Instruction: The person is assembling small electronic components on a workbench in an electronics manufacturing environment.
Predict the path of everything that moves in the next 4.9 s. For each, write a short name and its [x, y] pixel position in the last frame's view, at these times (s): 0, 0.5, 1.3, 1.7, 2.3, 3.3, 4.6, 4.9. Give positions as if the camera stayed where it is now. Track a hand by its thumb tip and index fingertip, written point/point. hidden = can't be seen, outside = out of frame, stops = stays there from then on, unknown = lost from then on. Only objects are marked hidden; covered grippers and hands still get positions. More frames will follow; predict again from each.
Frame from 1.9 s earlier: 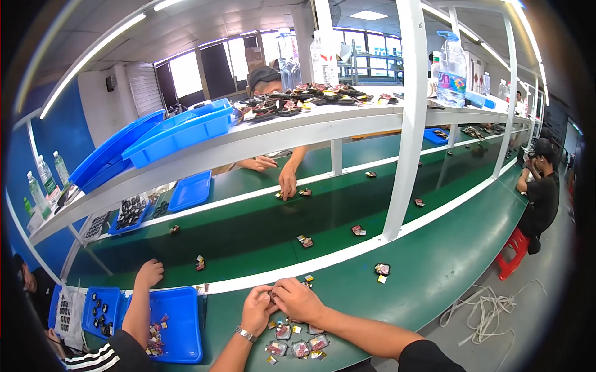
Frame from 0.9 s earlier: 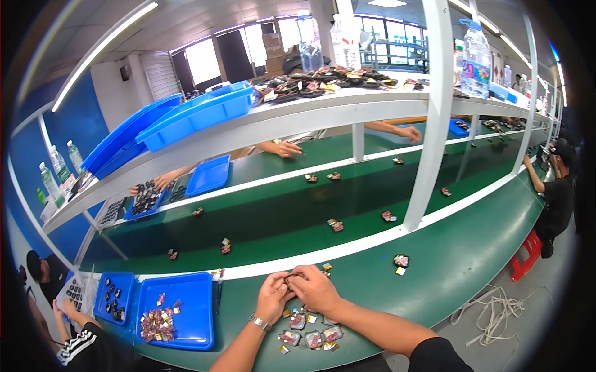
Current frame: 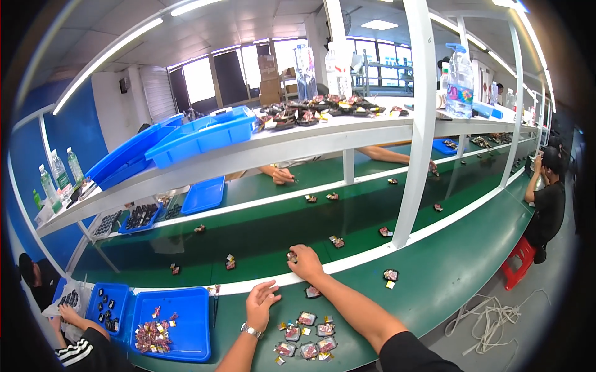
small black electronic module with yellow tab: [292, 257] [312, 255] stops
small black electronic module with yellow tab: [338, 243] [343, 244] [290, 311] [277, 298] stops
left hand: [272, 296]/[271, 284] [269, 296]/[270, 290] [266, 301]/[276, 300] [277, 299]/[281, 291] [285, 306]/[286, 293] [281, 302]/[284, 295] stops
right hand: [290, 261]/[291, 249] [334, 248]/[343, 240] [285, 312]/[271, 298] [290, 303]/[285, 294] [291, 306]/[289, 301] [290, 307]/[287, 302] [288, 301]/[287, 296] [289, 302]/[288, 297]

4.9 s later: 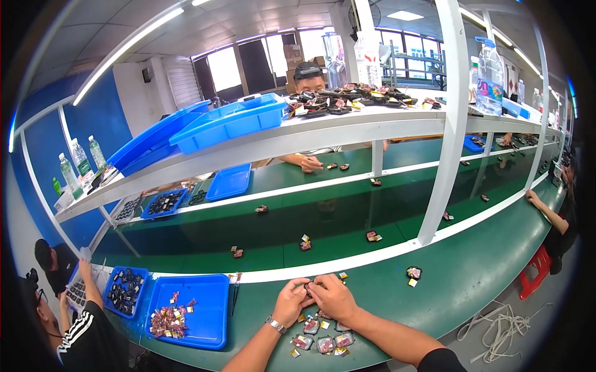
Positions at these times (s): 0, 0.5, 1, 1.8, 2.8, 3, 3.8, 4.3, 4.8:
small black electronic module with yellow tab: [308, 288] [315, 285] [326, 284] [364, 244] stops
small black electronic module with yellow tab: [305, 246] [305, 246] [305, 246] [327, 240] [308, 291] stops
right hand: [314, 292]/[313, 288] [314, 289]/[314, 282] [313, 289]/[313, 281] [321, 247]/[331, 235] [316, 291]/[312, 283] [317, 291]/[311, 284] [317, 295]/[316, 290] stops

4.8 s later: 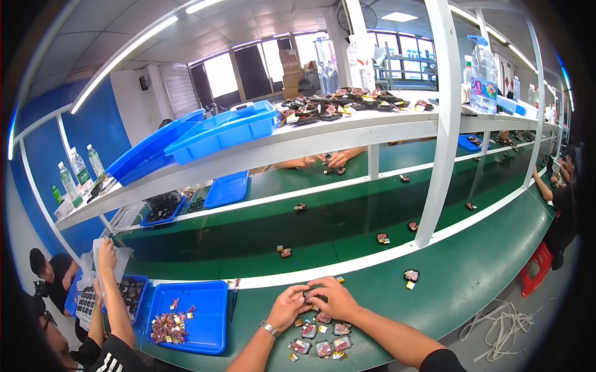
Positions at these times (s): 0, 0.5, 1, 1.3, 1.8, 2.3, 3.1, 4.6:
small black electronic module with yellow tab: [286, 252] [286, 252] [286, 252] [286, 252] [286, 252] [286, 252] [286, 252] [332, 244]
right hand: [312, 301]/[311, 296] [311, 302]/[309, 296] [311, 302]/[308, 296] [307, 304]/[303, 298] [307, 302]/[302, 296] [310, 294]/[308, 288] [307, 295]/[306, 290] [332, 242]/[348, 236]

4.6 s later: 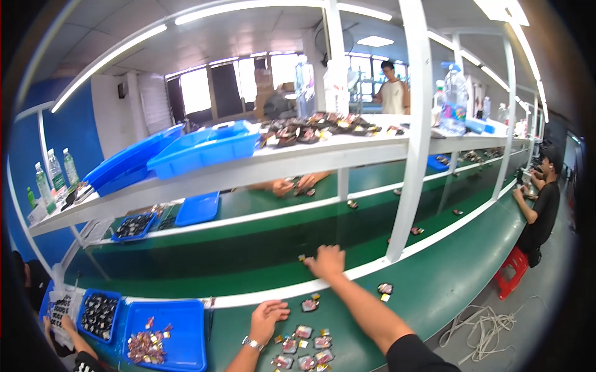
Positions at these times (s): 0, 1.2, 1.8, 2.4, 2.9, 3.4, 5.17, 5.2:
small black electronic module with yellow tab: [309, 261] [289, 312] [288, 312] [290, 313] [290, 311] [292, 316] [290, 310] [290, 310]
left hand: [279, 311]/[279, 302] [279, 310]/[284, 303] [283, 310]/[285, 303] [285, 314]/[288, 306] [288, 317]/[290, 306] [289, 320]/[293, 310] [282, 314]/[283, 307] [282, 314]/[283, 307]
right hand: [307, 261]/[323, 254] [290, 317]/[287, 310] [293, 315]/[290, 310] [297, 318]/[297, 314] [296, 319]/[292, 314] [298, 322]/[295, 319] [291, 318]/[288, 314] [290, 318]/[288, 314]

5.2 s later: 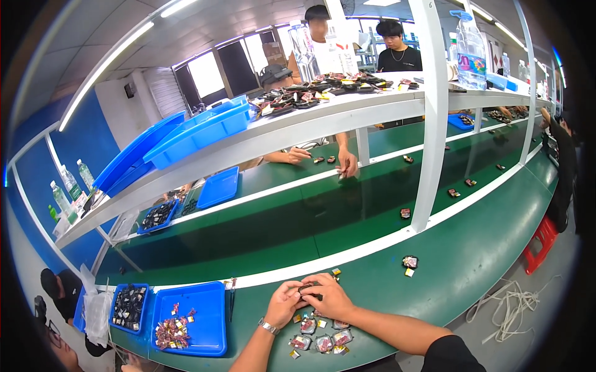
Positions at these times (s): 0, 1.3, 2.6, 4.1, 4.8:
small black electronic module with yellow tab: [304, 290] [299, 289] [292, 295] [335, 229] [335, 237]
small black electronic module with yellow tab: hidden hidden hidden [333, 280] [315, 276]
left hand: [299, 293]/[300, 285] [295, 294]/[297, 286] [300, 289]/[300, 282] [289, 282]/[291, 275] [297, 286]/[299, 276]
right hand: [307, 297]/[304, 293] [305, 299]/[299, 294] [305, 295]/[304, 289] [336, 231]/[338, 221] [316, 284]/[315, 264]

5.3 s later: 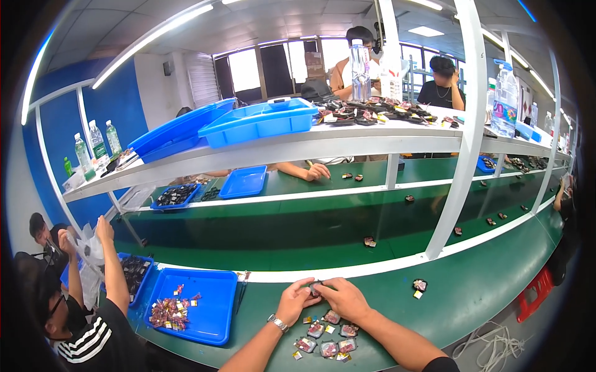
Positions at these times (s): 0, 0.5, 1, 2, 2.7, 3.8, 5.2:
small black electronic module with yellow tab: [316, 288] [320, 292] [320, 292] [318, 291] [319, 292] [318, 291] [345, 243]
right hand: [325, 298]/[320, 287] [325, 299]/[325, 295] [322, 301]/[321, 296] [319, 299]/[317, 294] [322, 296]/[322, 291] [320, 295]/[320, 288] [339, 312]/[340, 307]

